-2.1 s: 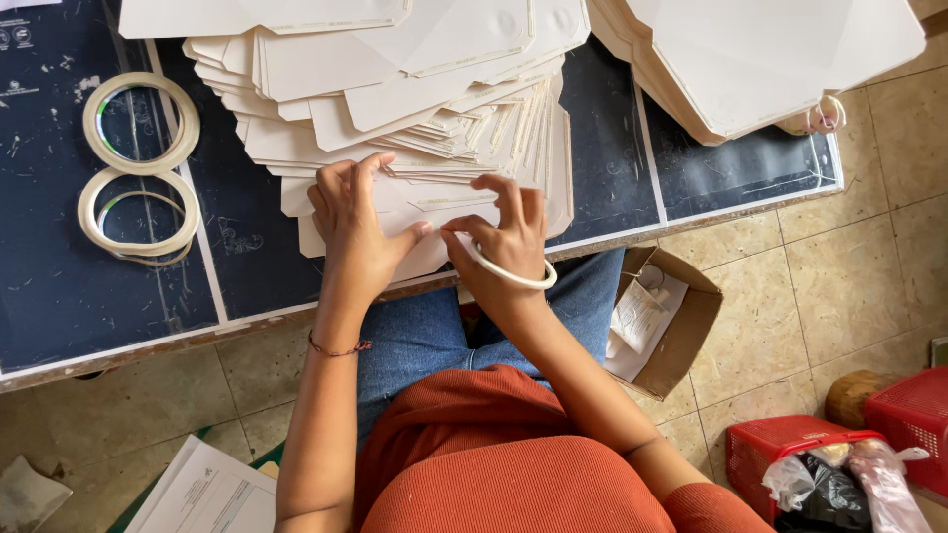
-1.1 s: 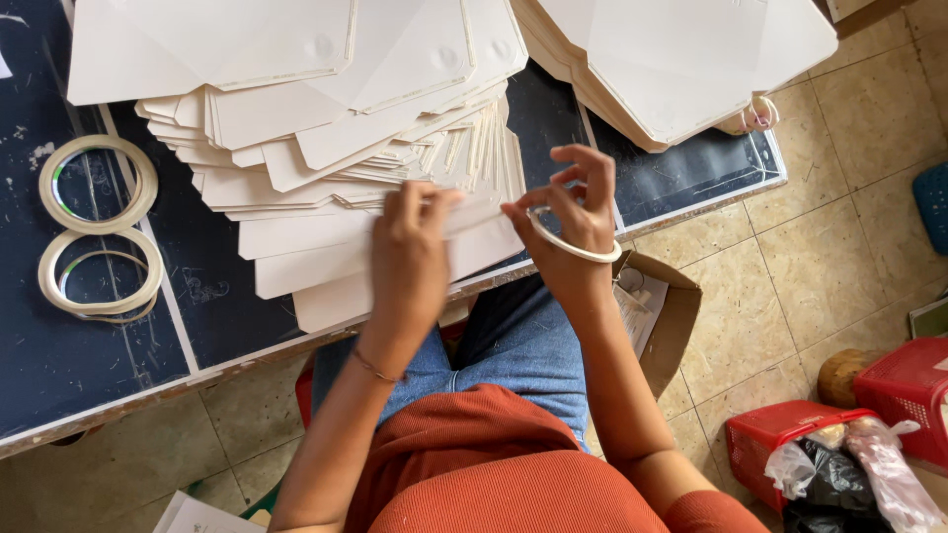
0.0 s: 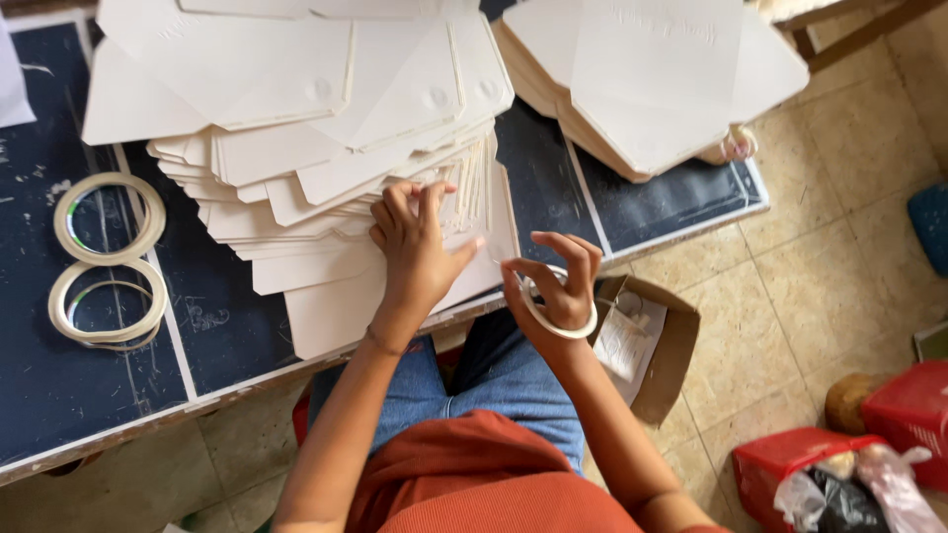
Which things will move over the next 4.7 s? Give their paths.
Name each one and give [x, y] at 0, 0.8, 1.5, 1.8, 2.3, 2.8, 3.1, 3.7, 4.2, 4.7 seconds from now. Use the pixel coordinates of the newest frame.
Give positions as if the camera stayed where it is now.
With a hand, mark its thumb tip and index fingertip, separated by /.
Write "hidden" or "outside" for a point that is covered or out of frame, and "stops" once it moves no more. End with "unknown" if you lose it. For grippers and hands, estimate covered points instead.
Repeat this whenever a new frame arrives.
thin white tape roll: [558, 302] [525, 96] [572, 112] [597, 120] [647, 137] [867, 181] [716, 250] [611, 220] [577, 241] [688, 244]
stack of white envelope blanks with taped edges: [318, 133] [286, 72] [351, 165] [358, 161] [417, 125] [385, 126] [395, 339] [372, 191] [317, 149] [311, 275]
left hand: [480, 259]/[450, 203] [300, 116]/[320, 65] [437, 278]/[398, 189] [269, 157]/[164, 132] [304, 168]/[239, 124] [208, 207]/[132, 153] [234, 281]/[190, 193] [280, 209]/outside [237, 177]/[145, 116] [247, 222]/[140, 158]
right hand: [509, 278]/[510, 274] [466, 85]/[485, 58] [497, 26]/[467, 47] [479, 81]/[491, 94] [536, 167]/[582, 107] [699, 199]/[898, 81] [650, 249]/[701, 141] [534, 222]/[672, 118] [484, 238]/[618, 128] [594, 197]/[875, 117]

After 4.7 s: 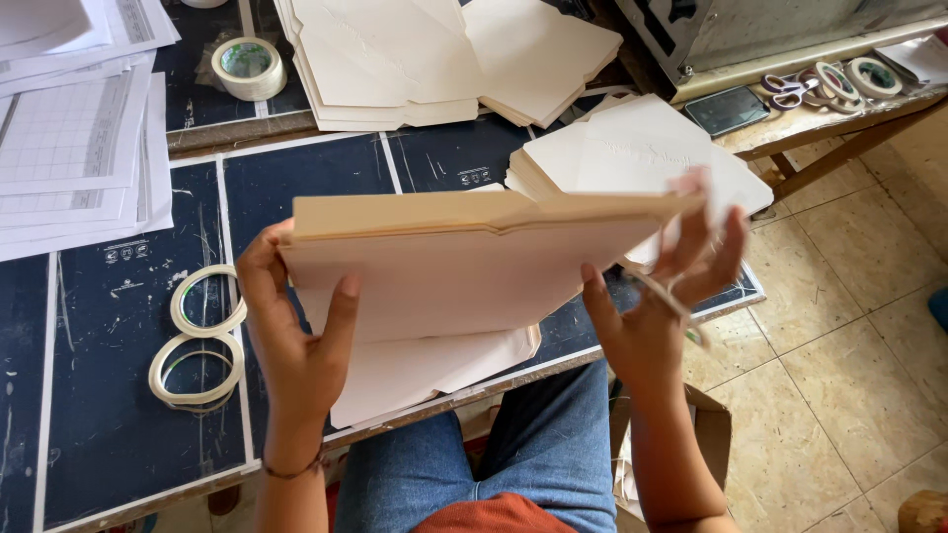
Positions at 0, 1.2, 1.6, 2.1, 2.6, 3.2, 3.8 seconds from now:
thin white tape roll: [661, 298] [612, 319] [547, 336] [697, 288] [614, 290] [585, 359] [792, 302]
stack of white envelope blanks with taped edges: [467, 264] [466, 276] [433, 291] [412, 257] [427, 272] [431, 278] [546, 232]
left hand: [359, 284]/[300, 243] [357, 303]/[286, 221] [358, 320]/[308, 262] [296, 332]/[192, 278] [343, 337]/[289, 275] [359, 329]/[307, 300] [351, 320]/[280, 264]
right hand: [593, 270]/[755, 212] [561, 328]/[609, 249] [430, 309]/[420, 217] [574, 234]/[734, 199] [539, 291]/[604, 209] [495, 298]/[541, 240] [652, 186]/[879, 181]

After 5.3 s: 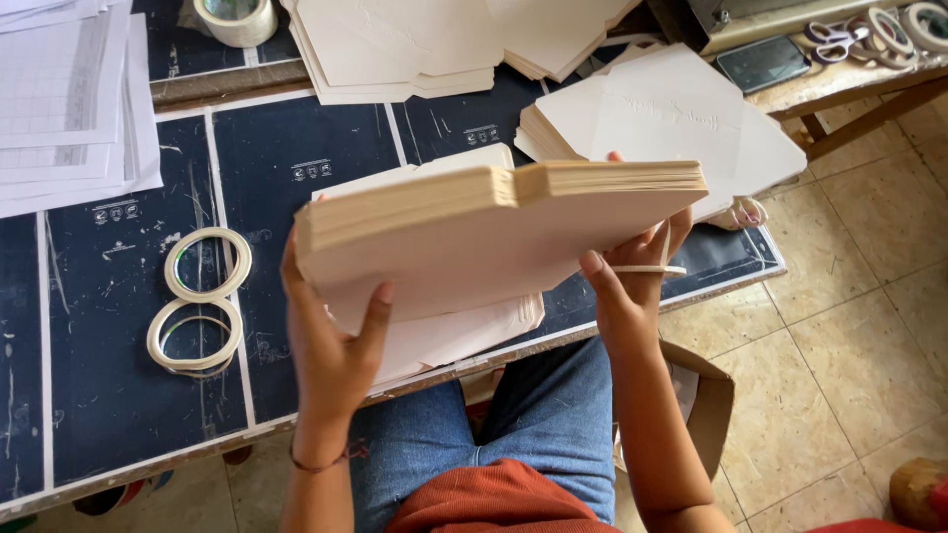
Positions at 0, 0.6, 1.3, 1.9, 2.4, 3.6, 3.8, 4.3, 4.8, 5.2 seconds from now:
thin white tape roll: [644, 269] [549, 285] [618, 289] [666, 250] [584, 294] [739, 338] [942, 237] [741, 237] [771, 233] [740, 249]
stack of white envelope blanks with taped edges: [496, 237] [461, 232] [464, 264] [471, 195] [414, 285] [625, 126] [639, 101] [638, 131] [695, 117] [672, 142]
left hand: [390, 295]/[304, 230] [371, 302]/[315, 256] [370, 312]/[293, 271] [359, 319]/[274, 270] [352, 341]/[305, 300] [520, 232]/[537, 227] [639, 218]/[619, 217] [430, 301]/[418, 274] [332, 311]/[316, 290] [326, 340]/[311, 321]
right hand: [588, 262]/[680, 181] [442, 306]/[419, 191] [591, 275]/[629, 226] [606, 240]/[705, 187] [460, 282]/[458, 229] [662, 306]/[830, 303] [868, 181]/outside [721, 193]/[787, 197] [784, 180]/[844, 199] [702, 206]/[770, 205]

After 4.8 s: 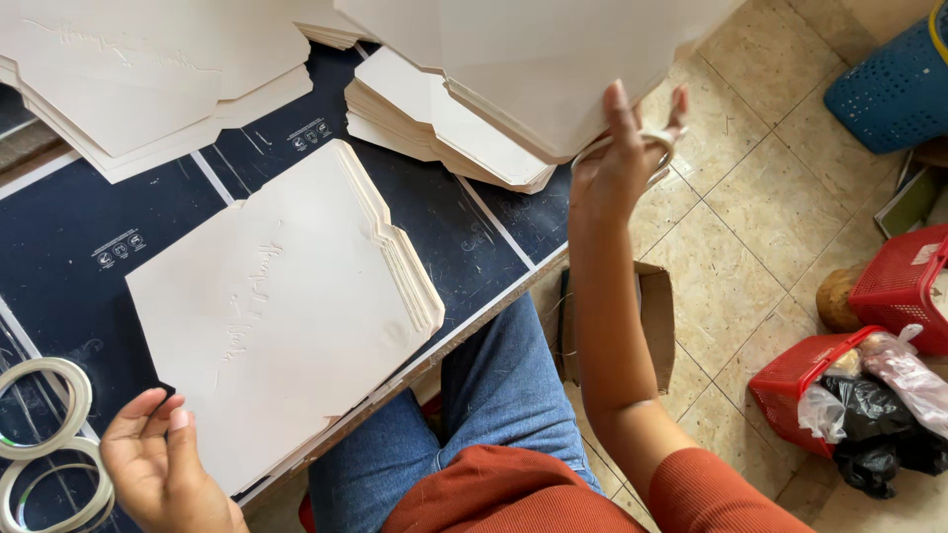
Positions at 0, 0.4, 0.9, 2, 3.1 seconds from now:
thin white tape roll: [625, 157] [603, 182] outside [522, 383] [441, 385]
stack of white envelope blanks with taped edges: [533, 37] [522, 71] [532, 79] stops
left hand: [182, 423]/[152, 409] [190, 457]/[162, 444] outside [463, 532]/[452, 501] [368, 416]/[366, 422]
right hand: [615, 102]/[685, 96] [551, 151]/[619, 124] outside [463, 351]/[450, 346] [371, 407]/[354, 411]

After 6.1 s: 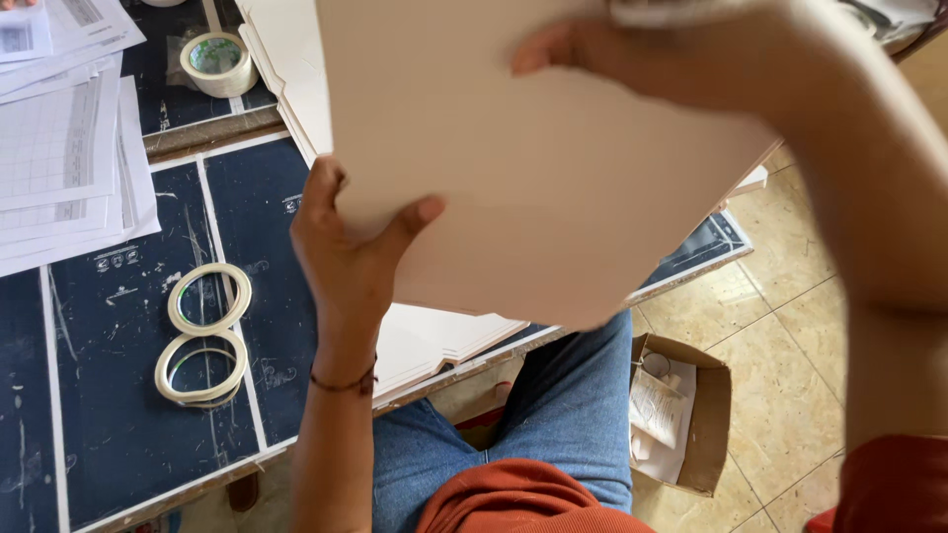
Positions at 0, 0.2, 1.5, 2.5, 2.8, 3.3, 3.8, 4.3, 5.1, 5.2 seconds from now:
thin white tape roll: [674, 12] [808, 124] [638, 308] [601, 246] [593, 232] [557, 267] [576, 242] [600, 287] [628, 289] [627, 293]
stack of white embossed envelope blanks: [437, 338] [437, 338] [437, 338] [437, 338] [400, 308] [353, 271] [318, 243] [482, 256] [472, 240] [468, 257]
batch of white embossed envelope blanks: [533, 155] [429, 159] [470, 291] [459, 302] [415, 230] [415, 275] [444, 260] [496, 291] [489, 274] [481, 283]
left hand: [442, 205]/[372, 201] [361, 240]/[271, 188] [365, 337]/[303, 291] [343, 325]/[283, 292] [355, 316]/[303, 311] [358, 321]/[314, 329] [405, 342]/[365, 319] [383, 342]/[341, 295] [356, 331]/[291, 273] [360, 330]/[295, 277]
right hand: [532, 83]/[616, 53] [636, 181]/[720, 35] [614, 307]/[675, 226] [541, 292]/[586, 229] [512, 241]/[579, 156] [489, 273]/[513, 242] [529, 257]/[560, 203] [563, 299]/[610, 208] [604, 288]/[666, 200] [600, 303]/[665, 203]

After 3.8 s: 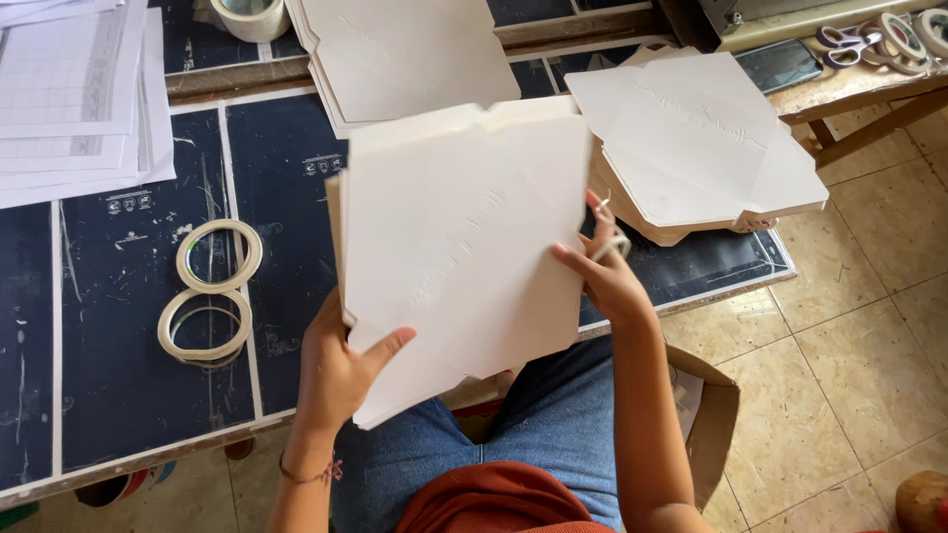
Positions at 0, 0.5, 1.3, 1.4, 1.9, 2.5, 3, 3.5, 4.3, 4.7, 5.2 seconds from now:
thin white tape roll: [609, 249] [636, 309] [669, 318] [669, 323] [602, 315] [631, 302] [654, 334] [639, 312] [620, 336] [596, 361] [574, 369]
stack of white embossed envelope blanks: [338, 222] [515, 264] [510, 250] [501, 266] [526, 262] [462, 260] stops
batch of white embossed envelope blanks: [467, 252] [521, 296] [519, 283] [509, 290] [529, 284] [462, 260] [455, 257] stops
left hand: [416, 333]/[377, 303] [393, 331]/[355, 276] [367, 323]/[305, 252] [371, 321]/[309, 255] [386, 327]/[338, 272] [386, 292]/[342, 291] [408, 281]/[356, 248] [495, 315]/[486, 307] [474, 329]/[470, 299] [461, 367]/[446, 341] [474, 378]/[445, 350]
right hand: [557, 258]/[597, 204] [592, 315]/[661, 224] [643, 313]/[730, 226] [636, 329]/[729, 230] [554, 328]/[563, 295] [549, 314]/[602, 257] [610, 308]/[592, 294] [580, 402]/[687, 247] [533, 345]/[528, 330] [507, 362]/[523, 361] [493, 364]/[511, 368]

